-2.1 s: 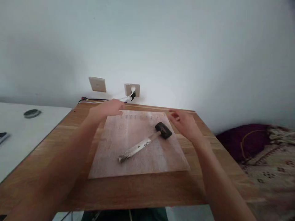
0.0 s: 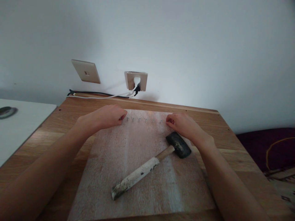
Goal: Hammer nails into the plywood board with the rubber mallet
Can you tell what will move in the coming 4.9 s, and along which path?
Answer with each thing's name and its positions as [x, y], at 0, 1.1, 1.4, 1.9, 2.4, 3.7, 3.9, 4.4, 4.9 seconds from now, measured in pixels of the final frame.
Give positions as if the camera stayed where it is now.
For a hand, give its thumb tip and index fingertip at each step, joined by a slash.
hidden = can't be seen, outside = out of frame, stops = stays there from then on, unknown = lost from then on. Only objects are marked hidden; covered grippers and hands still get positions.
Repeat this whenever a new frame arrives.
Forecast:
left hand: [118, 119]/[118, 122] [123, 117]/[121, 121] [123, 118]/[124, 121] [127, 118]/[125, 121] [128, 117]/[125, 121] [132, 119]/[131, 122] [133, 120]/[131, 121] [135, 121]/[131, 121] [132, 119]/[133, 121]
right hand: [169, 122]/[167, 125] [165, 121]/[161, 123] [163, 121]/[160, 124] [162, 121]/[160, 125] [162, 121]/[160, 123] [155, 120]/[154, 123] [156, 120]/[153, 124] [153, 121]/[151, 123] [147, 121]/[148, 122]

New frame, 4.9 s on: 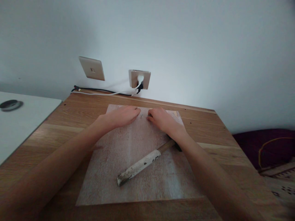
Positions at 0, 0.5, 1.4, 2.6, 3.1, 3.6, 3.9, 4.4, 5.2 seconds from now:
bunch of small metal nails: hidden hidden [132, 111] [135, 124] [119, 136] [109, 158] hidden hidden [143, 140]
left hand: [135, 115]/[135, 118] [141, 109]/[134, 115] [139, 100]/[137, 104] [139, 113]/[137, 114] [123, 113]/[113, 128] [122, 121]/[111, 145] [199, 193]/[185, 211] [200, 210]/[188, 220] [141, 142]/[142, 144]
right hand: [148, 117]/[150, 119] [145, 115]/[144, 118] [136, 107]/[129, 107] [133, 126]/[128, 121] [127, 197]/[117, 165] [178, 169]/[157, 147] [193, 151]/[152, 126] [216, 175]/[166, 142] [191, 180]/[183, 175]

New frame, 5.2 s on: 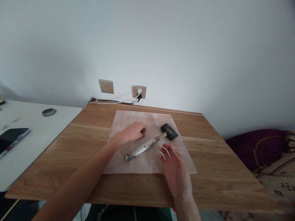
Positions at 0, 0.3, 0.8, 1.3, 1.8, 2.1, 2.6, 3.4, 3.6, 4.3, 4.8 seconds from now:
rubber mallet: [154, 141] [154, 141] [154, 141] [154, 141] [154, 141] [154, 141] [154, 141] [154, 141] [154, 141] [153, 146] [164, 156]
plywood board: [146, 139] [146, 139] [146, 139] [146, 139] [146, 139] [146, 140] [124, 139] [103, 138] [121, 142] [145, 145] [145, 145]
left hand: [142, 136]/[143, 137] [139, 133]/[144, 135] [139, 133]/[145, 134] [135, 139]/[141, 135] [130, 140]/[141, 137] [121, 149]/[129, 147] [96, 153]/[101, 147] [60, 148]/[65, 146] [82, 157]/[85, 154] [127, 141]/[134, 138] [126, 134]/[132, 134]
right hand: [173, 147]/[169, 147] [171, 148]/[168, 148] [170, 150]/[169, 148] [183, 152]/[181, 149] [185, 158]/[184, 153] [187, 160]/[186, 154] [165, 163]/[163, 155] [139, 162]/[136, 156] [163, 159]/[162, 154] [149, 155]/[147, 148] [161, 157]/[159, 158]

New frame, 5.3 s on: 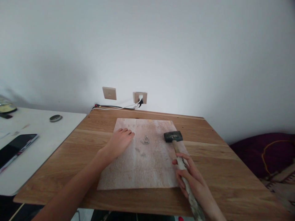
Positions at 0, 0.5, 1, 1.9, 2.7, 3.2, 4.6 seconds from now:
rubber mallet: [180, 160] [183, 156] [183, 156] [183, 156] [183, 139] [181, 140] [179, 143]
left hand: [130, 138]/[131, 140] [150, 128]/[154, 129] [161, 125]/[167, 126] [162, 126]/[166, 126] [164, 127]/[166, 124] [164, 127]/[166, 123] [147, 135]/[149, 136]
right hand: [177, 168]/[177, 154] [179, 158]/[183, 146] [180, 158]/[181, 147] [180, 157]/[180, 148] [180, 136]/[179, 139] [179, 138]/[178, 140] [176, 140]/[174, 140]

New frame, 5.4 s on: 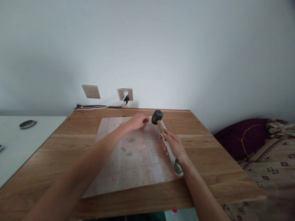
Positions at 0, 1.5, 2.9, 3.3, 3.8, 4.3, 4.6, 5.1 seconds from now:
rubber mallet: [165, 138] [158, 137] [159, 138] [157, 136] [152, 136] [152, 137] stops
left hand: [144, 123]/[147, 124] [144, 124]/[147, 120] [140, 123]/[142, 123] [141, 124]/[141, 124] [140, 124]/[141, 119] [138, 125]/[141, 119] [131, 141]/[133, 139] [131, 138]/[134, 139]
right hand: [162, 136]/[161, 137] [154, 136]/[152, 135] [156, 135]/[155, 135] [153, 133]/[152, 135] [148, 135]/[146, 134] stops

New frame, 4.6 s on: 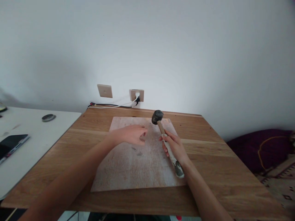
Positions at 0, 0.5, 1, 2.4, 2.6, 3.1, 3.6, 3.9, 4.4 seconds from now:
rubber mallet: [165, 139] [165, 140] [165, 140] [160, 138] [158, 138] [157, 139] [157, 139] [157, 139] [162, 138]
left hand: [142, 142]/[143, 139] [142, 139]/[144, 139] [141, 125]/[144, 128] [144, 125]/[146, 122] [143, 125]/[146, 121] [143, 125]/[146, 121] [143, 125]/[145, 122] [143, 125]/[146, 121] [146, 138]/[149, 139]
right hand: [162, 137]/[158, 134] [161, 138]/[158, 135] [161, 138]/[158, 136] [156, 137]/[154, 137] [155, 138]/[154, 138] [154, 138]/[152, 138] [154, 139]/[151, 137] [154, 139]/[152, 138] [159, 136]/[156, 133]

